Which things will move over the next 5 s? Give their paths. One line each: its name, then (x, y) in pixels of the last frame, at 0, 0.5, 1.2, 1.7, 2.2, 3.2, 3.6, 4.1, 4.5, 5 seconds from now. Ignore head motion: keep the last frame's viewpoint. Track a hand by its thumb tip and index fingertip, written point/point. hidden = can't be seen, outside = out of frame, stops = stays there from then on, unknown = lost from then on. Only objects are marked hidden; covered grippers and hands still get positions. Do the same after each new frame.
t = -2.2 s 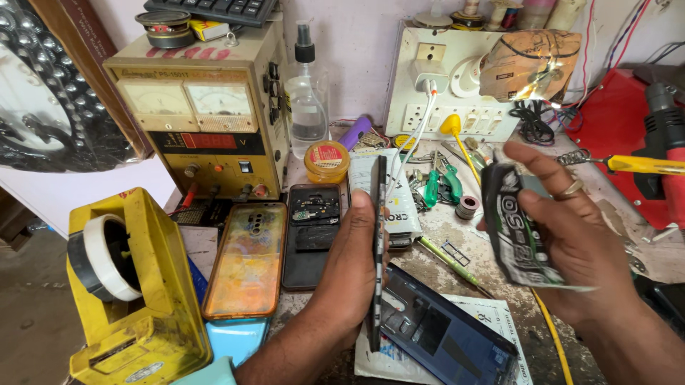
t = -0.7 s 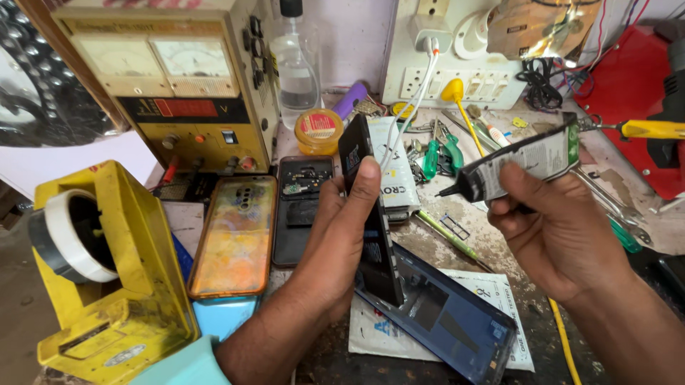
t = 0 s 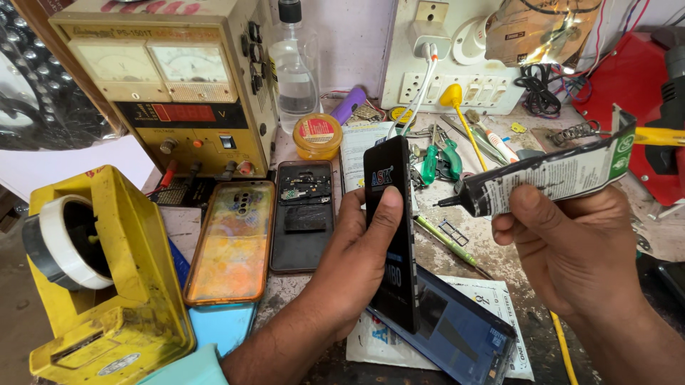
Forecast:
black smartphone body with screen: (394, 233) (398, 238) (400, 240) (400, 239) (399, 238) (365, 242) (379, 254) (388, 266) (405, 273) (405, 275)
black and green glue tube: (546, 176) (543, 193) (538, 193) (537, 192) (547, 158) (426, 233) (444, 261) (448, 277) (449, 283) (448, 284)
small black glue cap: hidden hidden hidden hidden hidden hidden (476, 159) (503, 164) (490, 168) (482, 173)
left hand: (389, 193)/(395, 191) (395, 194)/(400, 198) (395, 195)/(402, 199) (394, 193)/(401, 199) (389, 194)/(408, 200) (332, 189)/(405, 203) (355, 205)/(430, 230) (359, 223)/(427, 248) (381, 248)/(431, 262) (387, 251)/(433, 264)
right hand: (524, 192)/(518, 181) (515, 208)/(520, 179) (503, 210)/(508, 185) (503, 213)/(506, 185) (562, 164)/(544, 180) (502, 181)/(492, 141) (495, 142)/(477, 131) (521, 157)/(521, 125) (513, 167)/(501, 142) (504, 171)/(488, 150)

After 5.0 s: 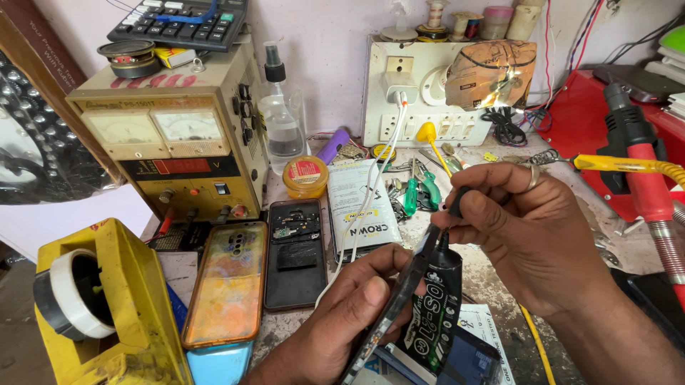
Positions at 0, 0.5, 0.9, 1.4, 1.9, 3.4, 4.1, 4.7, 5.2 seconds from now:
black and green glue tube: hidden hidden hidden (433, 311) (437, 310) hidden (436, 318) (438, 328) (437, 325)
small black glue cap: (458, 202) (456, 203) (456, 204) (456, 206) (457, 205) (456, 206) (444, 229) (444, 235) (441, 239)
left hand: (373, 282)/(420, 291) (377, 283)/(421, 289) (380, 284)/(422, 288) (384, 286)/(423, 281) (381, 283)/(422, 286) (378, 282)/(423, 288) (390, 280)/(426, 283) stops
right hand: (477, 200)/(462, 181) (476, 199)/(462, 182) (475, 202)/(461, 184) (475, 202)/(461, 184) (476, 203)/(463, 184) (475, 204)/(459, 182) (445, 242)/(441, 236) (452, 229)/(442, 234) (434, 230)/(433, 228)

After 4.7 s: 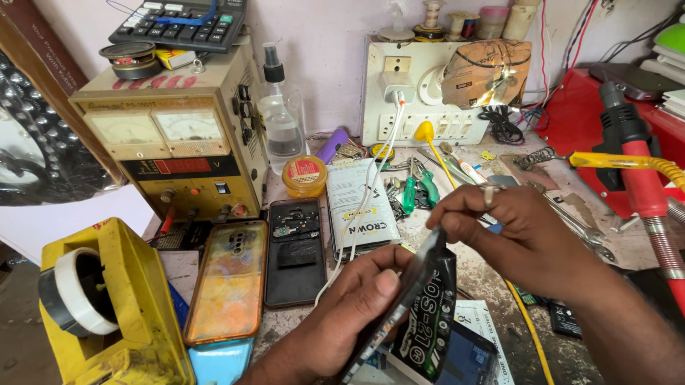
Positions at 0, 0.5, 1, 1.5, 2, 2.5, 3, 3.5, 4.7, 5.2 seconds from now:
black smartphone body with screen: (396, 305) (390, 303) (340, 271) (344, 263) (349, 265) (359, 266) (375, 266) (375, 259) stops
black and green glue tube: hidden (434, 315) (481, 143) (464, 189) stops
small black glue cap: (441, 231) (438, 235) (529, 147) (517, 178) (503, 214) stops
left hand: (391, 276)/(422, 278) (388, 274)/(423, 279) (323, 212)/(369, 231) (318, 206)/(360, 228) (321, 210)/(360, 233) (335, 212)/(372, 223) (353, 215)/(377, 226) (357, 219)/(371, 221) (362, 224)/(357, 219) (356, 224)/(367, 217)
right hand: (450, 226)/(440, 231) (431, 228)/(431, 225) (546, 151)/(542, 153) (450, 236)/(455, 227) (415, 247)/(414, 240) (435, 200)/(439, 218) (412, 251)/(396, 252) (412, 256)/(403, 245) (411, 258)/(406, 252) (417, 262)/(407, 250)

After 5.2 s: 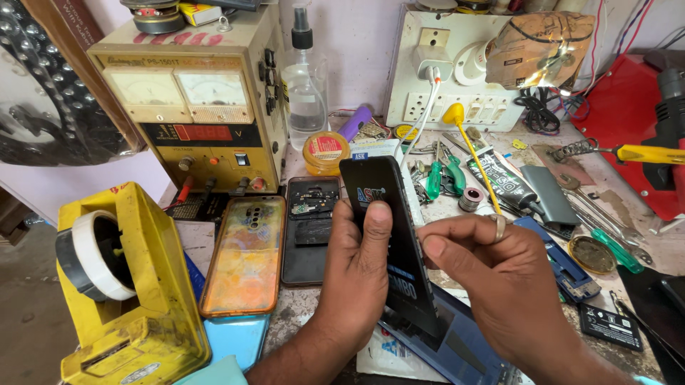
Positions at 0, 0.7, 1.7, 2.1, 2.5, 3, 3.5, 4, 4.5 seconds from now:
black smartphone body with screen: (392, 244) (395, 248) (393, 248) (393, 247) (394, 249) (395, 250) (397, 253) (392, 250) (395, 230)
left hand: (378, 207)/(388, 200) (388, 214)/(391, 209) (385, 214)/(389, 208) (384, 215)/(388, 209) (376, 206)/(391, 203) (379, 210)/(393, 205) (374, 202)/(399, 204) (370, 196)/(402, 200) (364, 205)/(384, 195)
right hand: (437, 250)/(427, 237) (434, 257)/(432, 248) (434, 256)/(429, 248) (429, 255)/(424, 248) (437, 246)/(423, 239) (427, 248)/(422, 242) (451, 228)/(434, 230) (463, 212)/(463, 240) (483, 235)/(435, 247)

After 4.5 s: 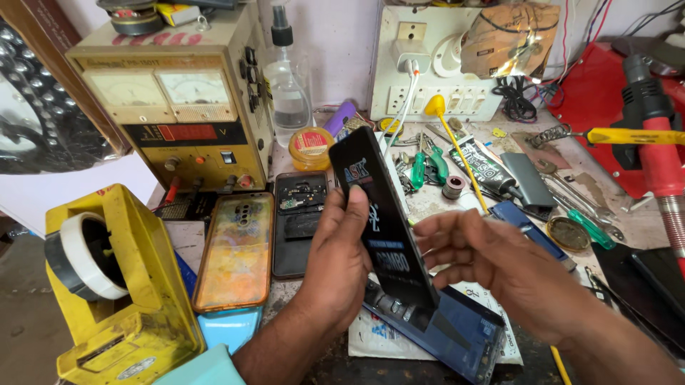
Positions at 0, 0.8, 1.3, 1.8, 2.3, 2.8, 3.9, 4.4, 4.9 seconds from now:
black smartphone body with screen: (383, 220) (472, 218) (492, 253) (468, 260) (446, 280) (434, 280) (454, 272) (445, 275) (438, 269)
blue phone back cover: (439, 324) (439, 324) (439, 324) (428, 313) (428, 311) (425, 302) (457, 258) (451, 257) (459, 247)
left hand: (352, 198)/(371, 187) (391, 241)/(379, 203) (361, 346)/(379, 232) (377, 322)/(377, 237) (384, 319)/(377, 237) (388, 314)/(376, 238) (417, 265)/(425, 240) (414, 273)/(427, 246) (388, 260)/(398, 237)
right hand: (467, 221)/(422, 236) (488, 246)/(472, 238) (516, 287)/(511, 278) (488, 289)/(484, 273) (472, 304)/(460, 264) (467, 319)/(446, 267) (476, 314)/(508, 240) (502, 298)/(496, 267) (534, 302)/(518, 266)

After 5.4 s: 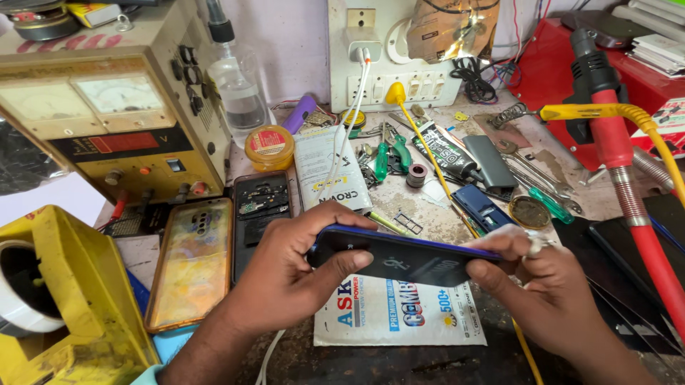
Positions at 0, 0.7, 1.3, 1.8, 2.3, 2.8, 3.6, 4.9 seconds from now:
black smartphone body with screen: (405, 257) (377, 224) (404, 253) (443, 235) (442, 267) (449, 271) (453, 267) (432, 292)
blue phone back cover: (407, 242) (364, 213) (406, 234) (442, 223) (445, 270) (449, 271) (453, 265) (432, 292)
left hand: (366, 258)/(368, 233) (305, 205)/(340, 178) (393, 251)/(403, 225) (405, 261)/(412, 226) (426, 295)/(426, 255) (432, 302)/(428, 255) (415, 291)/(429, 249) (426, 306)/(427, 291)
right hand: (474, 269)/(463, 254) (435, 262)/(416, 271) (420, 286)/(414, 256) (480, 237)/(482, 208) (466, 283)/(462, 258) (468, 286)/(471, 256) (497, 276)/(501, 249) (447, 308)/(447, 284)

